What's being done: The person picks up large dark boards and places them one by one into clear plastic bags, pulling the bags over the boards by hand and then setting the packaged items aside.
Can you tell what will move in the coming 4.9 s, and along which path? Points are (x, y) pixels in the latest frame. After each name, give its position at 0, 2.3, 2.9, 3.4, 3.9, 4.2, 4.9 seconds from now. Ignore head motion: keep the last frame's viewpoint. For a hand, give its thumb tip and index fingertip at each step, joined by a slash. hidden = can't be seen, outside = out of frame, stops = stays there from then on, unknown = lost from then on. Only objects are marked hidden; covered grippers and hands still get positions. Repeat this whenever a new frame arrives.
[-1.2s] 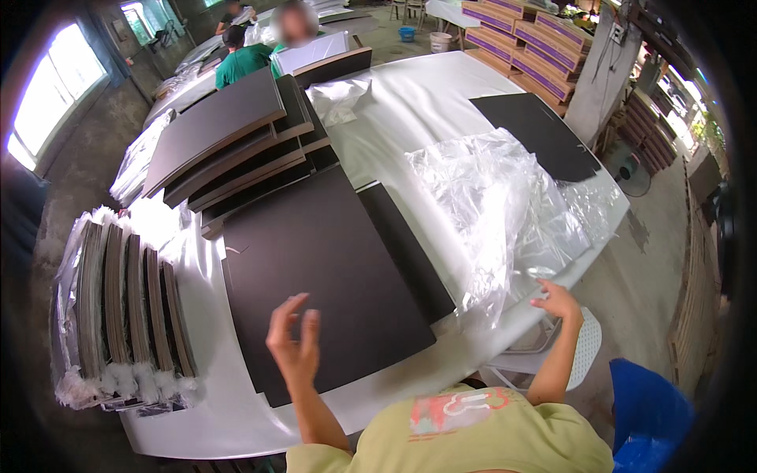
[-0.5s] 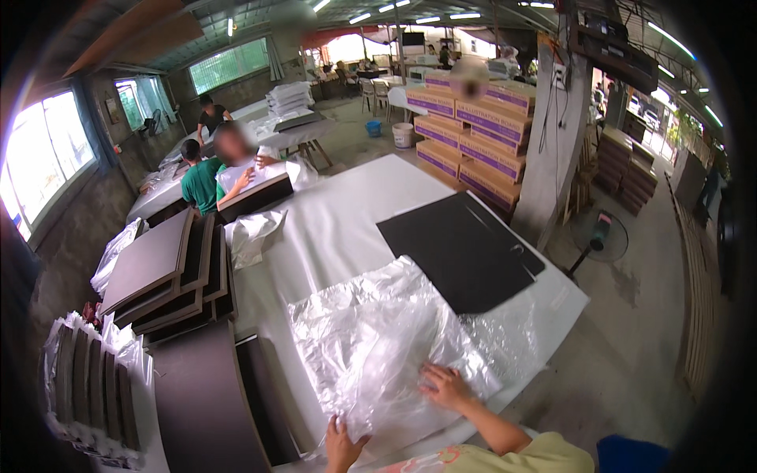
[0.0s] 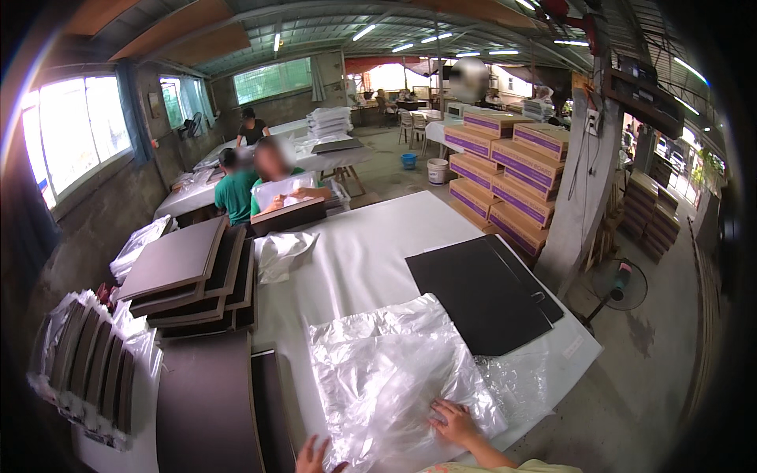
black board with white back and a scratch: (203, 404) (205, 415) (103, 433) outside outside hidden hidden
clear plastic bag: (388, 414) (375, 429) stops
left hand: (344, 464)/(324, 439) (166, 386)/(161, 379) (173, 426)/(198, 421) (183, 464)/(204, 462) outside outside outside
right hand: (432, 422)/(434, 408) (271, 444)/(281, 433) (130, 465)/(120, 450) outside unknown

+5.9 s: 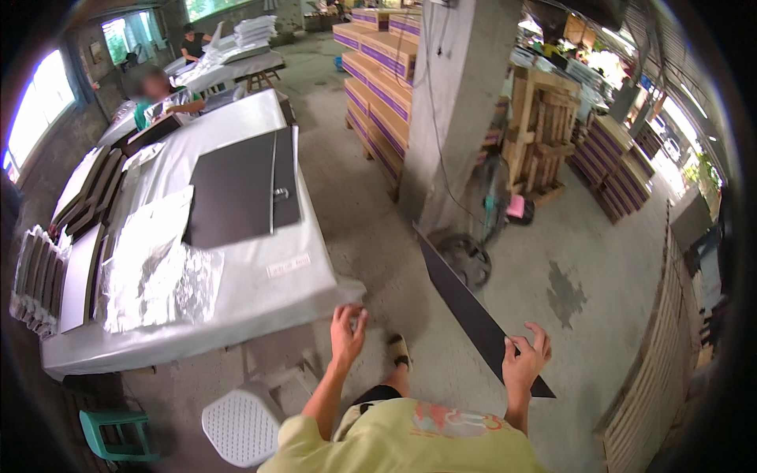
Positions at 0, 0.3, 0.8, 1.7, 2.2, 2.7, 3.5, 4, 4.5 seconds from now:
black board with white back and a scratch: (475, 317) (445, 239) (355, 152) (299, 49) (300, 48) (312, 48) (305, 36) stops
left hand: (366, 314)/(364, 307) (373, 246)/(372, 239) (345, 143)/(343, 139) (292, 91)/(296, 101) (284, 90)/(284, 97) (267, 59)/(265, 63) (263, 56)/(256, 60) stops
right hand: (512, 342)/(516, 342) (478, 242)/(482, 241) (374, 141)/(375, 141) (332, 42)/(333, 42) (320, 46)/(322, 45) (327, 41)/(328, 40) (316, 29)/(317, 29) stops

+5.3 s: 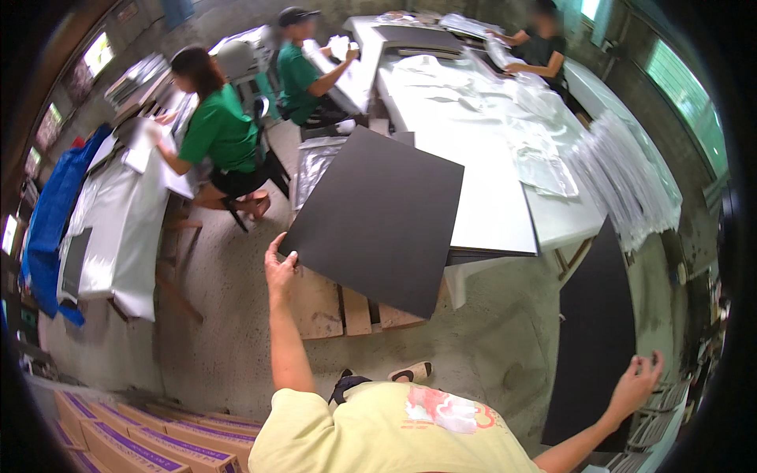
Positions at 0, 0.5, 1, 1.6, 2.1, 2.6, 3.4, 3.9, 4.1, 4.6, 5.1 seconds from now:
black board with white back and a scratch: (594, 349) hidden hidden (66, 199) (59, 216) (80, 257) (74, 264) stops
black board with white back: (376, 219) (201, 339) (154, 367) (72, 336) (45, 331) (26, 304) (25, 295) (26, 280) (27, 264) (41, 223) (74, 178)
left hand: (296, 253)/(287, 234) (162, 338)/(156, 317) (133, 345)/(133, 331) (67, 338)/(64, 326) (43, 321)/(42, 311) (26, 305)/(25, 297) unknown

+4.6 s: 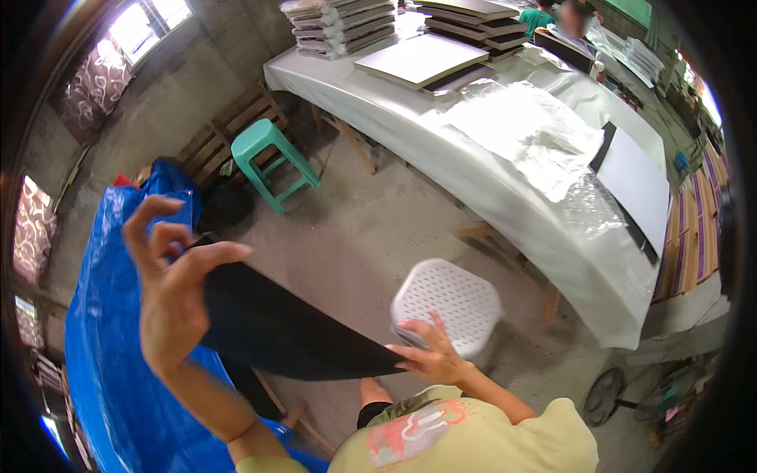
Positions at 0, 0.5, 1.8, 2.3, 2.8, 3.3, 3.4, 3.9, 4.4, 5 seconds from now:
black board with white back: (282, 325) (331, 121) (431, 65) stops
clear plastic bag: hidden hidden (503, 95) (509, 132) (441, 72) (411, 76) (400, 72) (352, 56) (353, 62) (343, 45)
left hand: (205, 267)/(234, 250) (244, 79)/(233, 60) (376, 71)/(373, 69) (367, 49)/(363, 46) (419, 79)/(433, 74) (403, 68)/(404, 79) (395, 70)/(395, 79) (360, 52)/(371, 47) (346, 68)/(355, 64) (358, 42)/(364, 44)
right hand: (402, 362)/(398, 348) (368, 163)/(371, 168) (498, 88)/(509, 82) (508, 139)/(512, 144) (432, 62)/(447, 71) (436, 59)/(444, 62) (418, 53)/(427, 55) (374, 44)/(371, 52) (380, 42)/(378, 46) (362, 32)/(377, 27)

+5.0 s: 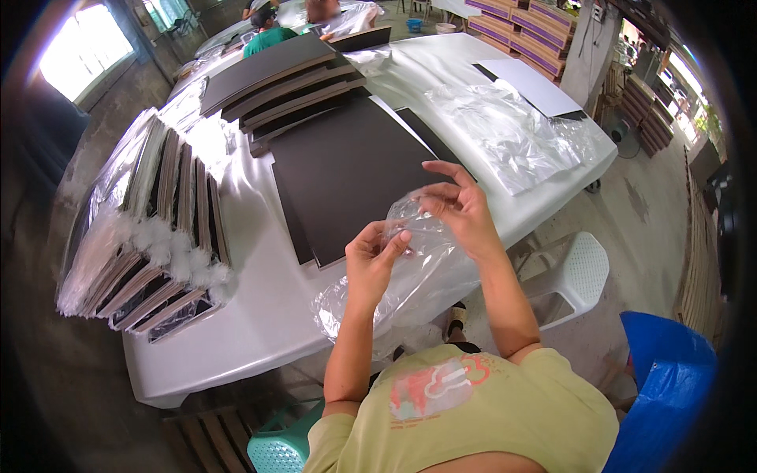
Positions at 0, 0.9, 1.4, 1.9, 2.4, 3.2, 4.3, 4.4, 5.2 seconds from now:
clear plastic bag: (402, 270) (408, 275) (419, 283) (479, 277) (457, 293) (436, 297) (456, 275) (464, 283) (357, 334)
left hand: (408, 233)/(405, 227) (405, 226)/(398, 246) (427, 233)/(422, 241) (411, 330)/(410, 318) (453, 271)/(448, 254) (422, 249)/(425, 245) (445, 288)/(445, 275) (432, 341)/(437, 320) (262, 314)/(269, 301)
right hand: (422, 206)/(427, 171) (429, 211)/(439, 209) (430, 221)/(432, 194) (568, 185)/(570, 188) (447, 263)/(453, 233) (445, 257)/(449, 225) (483, 219)/(475, 229) (515, 198)/(505, 207) (466, 298)/(454, 289)

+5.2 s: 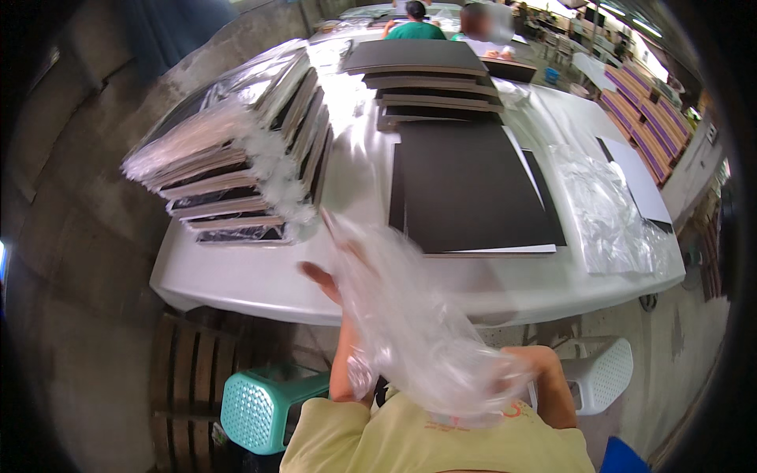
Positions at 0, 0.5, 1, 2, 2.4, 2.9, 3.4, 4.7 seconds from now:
black board with white back: (471, 184) (471, 184) (471, 184) (483, 189) (479, 225) (493, 228) (546, 131) (498, 104)
clear plastic bag: (420, 325) (452, 280) (548, 279) (483, 257) (476, 312) (485, 309) (572, 103) (518, 14)
left hand: (346, 265)/(359, 257) (296, 264)/(329, 206) (454, 340)/(464, 313) (410, 256)/(396, 237) (393, 313)/(393, 305) (406, 310)/(401, 288) (329, 88)/(344, 73) (352, 13)/(352, 2)
right hand: (521, 340)/(513, 328) (563, 266)/(540, 251) (641, 242)/(639, 209) (543, 251)/(550, 233) (554, 295)/(556, 281) (560, 302)/(566, 299) (679, 182)/(673, 160) (605, 94)/(636, 71)

